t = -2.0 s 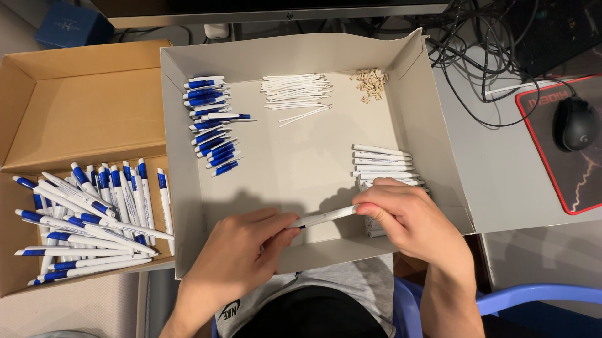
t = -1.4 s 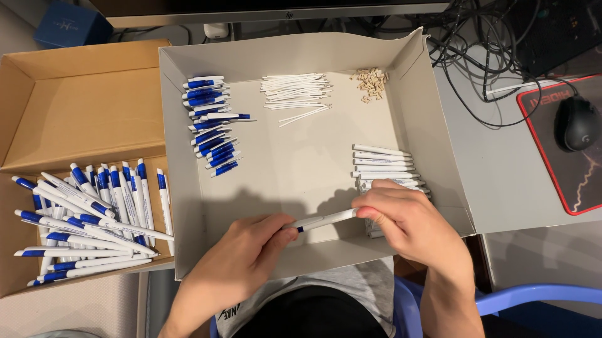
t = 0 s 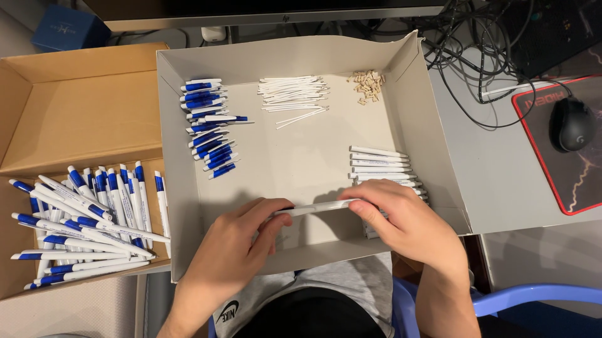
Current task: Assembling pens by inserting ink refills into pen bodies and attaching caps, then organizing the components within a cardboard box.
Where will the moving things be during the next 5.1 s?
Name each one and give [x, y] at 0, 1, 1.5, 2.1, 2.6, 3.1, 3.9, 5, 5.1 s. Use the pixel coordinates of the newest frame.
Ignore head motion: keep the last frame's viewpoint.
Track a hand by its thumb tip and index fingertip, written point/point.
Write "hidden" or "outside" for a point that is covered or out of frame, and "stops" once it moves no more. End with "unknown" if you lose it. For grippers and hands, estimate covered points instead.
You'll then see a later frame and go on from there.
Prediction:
white pen barrel: [329, 206] [334, 206] [336, 209] [336, 209] [337, 210] stops
right hand: [353, 204]/[343, 203] [351, 209]/[347, 205] [348, 214]/[347, 208] stops

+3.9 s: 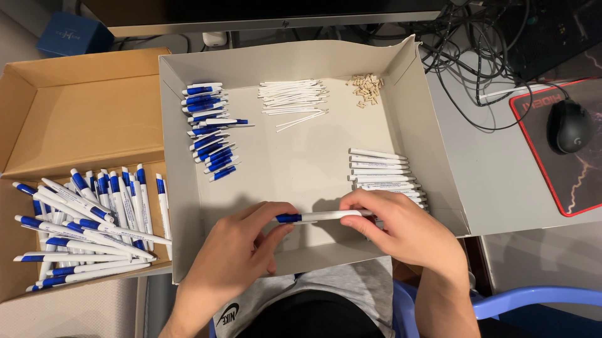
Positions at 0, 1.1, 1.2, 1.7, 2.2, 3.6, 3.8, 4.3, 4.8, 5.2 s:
white pen barrel: [338, 214] [338, 215] [336, 216] [336, 217] [336, 218] [341, 211] [341, 212] [341, 212] [343, 210] [346, 203]
left hand: [288, 230]/[299, 219] [289, 230]/[300, 221] [289, 230]/[300, 221] [289, 231]/[300, 220] [290, 231]/[301, 221] [288, 227]/[289, 213] [289, 228]/[291, 215] [287, 225]/[293, 213] [286, 225]/[292, 211] [279, 224]/[283, 206]
right hand: [345, 220]/[344, 216] [345, 219]/[338, 213] [346, 216]/[340, 216] [346, 217]/[337, 215] [344, 219]/[335, 215] [346, 219]/[343, 213] [346, 219]/[343, 214] [347, 219]/[343, 213] [349, 216]/[341, 209] [353, 211]/[345, 204]

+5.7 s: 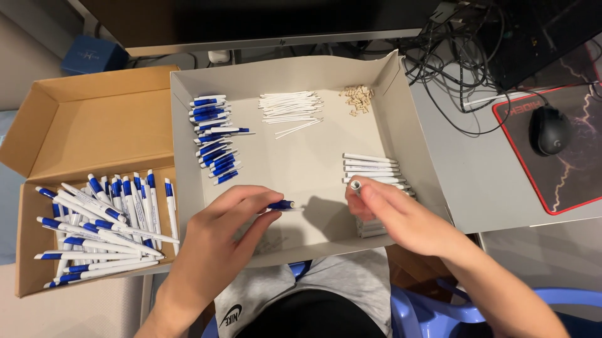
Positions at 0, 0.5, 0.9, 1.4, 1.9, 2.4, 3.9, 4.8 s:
blue pen cap with white clip: [281, 205] [286, 190] [290, 194] [288, 193] [236, 189] [208, 145] hidden hidden
white pen barrel: [357, 189] [361, 212] [356, 223] [351, 222] [355, 107] [361, 98] [314, 187] [377, 195]
thin white ink refill: hidden hidden hidden hidden hidden hidden [292, 196] [267, 199]
left hand: [273, 214]/[279, 198] [279, 201]/[276, 180] [276, 198]/[286, 185] [279, 201]/[281, 185] [228, 200]/[244, 179] [200, 160]/[202, 144] [289, 204]/[302, 199] [250, 215]/[262, 212]
right hand: [363, 188]/[357, 212] [334, 191]/[326, 206] [317, 202]/[284, 207] [309, 202]/[286, 213] [348, 113]/[337, 119] [354, 99]/[347, 107] [322, 186]/[325, 189] [376, 199]/[369, 196]

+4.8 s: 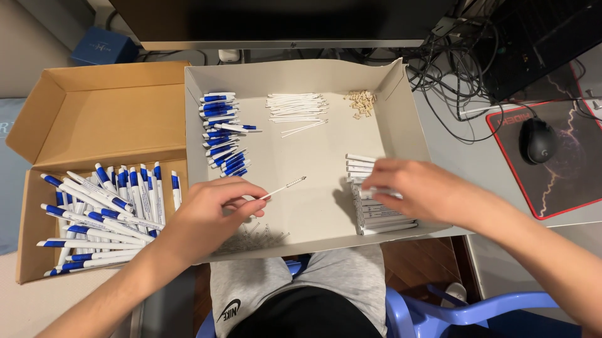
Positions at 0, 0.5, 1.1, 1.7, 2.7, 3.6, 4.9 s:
white pen barrel: [381, 192] [380, 217] hidden hidden hidden hidden hidden
thin white ink refill: [277, 191] [280, 197] [277, 204] [245, 179] [296, 130] hidden hidden
blue pen cap with white clip: [175, 181] [175, 181] [175, 181] [175, 181] [175, 181] [175, 181] [291, 203]
white pen barrel: [178, 200] [178, 200] [178, 200] [178, 200] [178, 200] [178, 200] [326, 204]
left hand: [261, 205]/[273, 203] [256, 211]/[267, 205] [255, 212]/[260, 209] [220, 196]/[228, 194] [203, 189]/[216, 176] [141, 190]/[144, 189] [298, 213]/[287, 200]
right hand: [380, 196]/[373, 192] [382, 222]/[384, 215] [314, 196]/[322, 208] [274, 227]/[274, 227] [294, 132]/[290, 131] [317, 101]/[323, 106] [347, 201]/[335, 179]

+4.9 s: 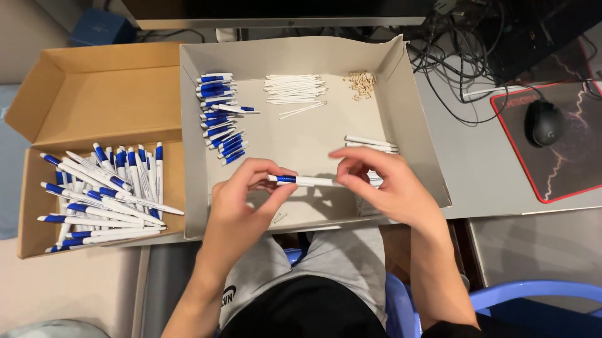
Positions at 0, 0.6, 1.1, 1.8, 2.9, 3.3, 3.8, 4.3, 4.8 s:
blue pen cap with white clip: [285, 179] [287, 174] [288, 171] [290, 178] [293, 185] [297, 191] [291, 185] stops
white pen barrel: [322, 182] [325, 168] [328, 175] [328, 176] [330, 182] stops
left hand: [292, 189]/[281, 175] [291, 186]/[291, 169] [288, 184]/[292, 174] [292, 195]/[295, 173] [291, 193]/[296, 181] [292, 195]/[287, 210] [294, 193]/[298, 184] stops
right hand: [342, 178]/[331, 155] [339, 167]/[327, 163] [341, 179]/[329, 172] [343, 178]/[334, 173] [342, 181]/[344, 188] [345, 180]/[345, 188] [338, 183]/[336, 181] stops

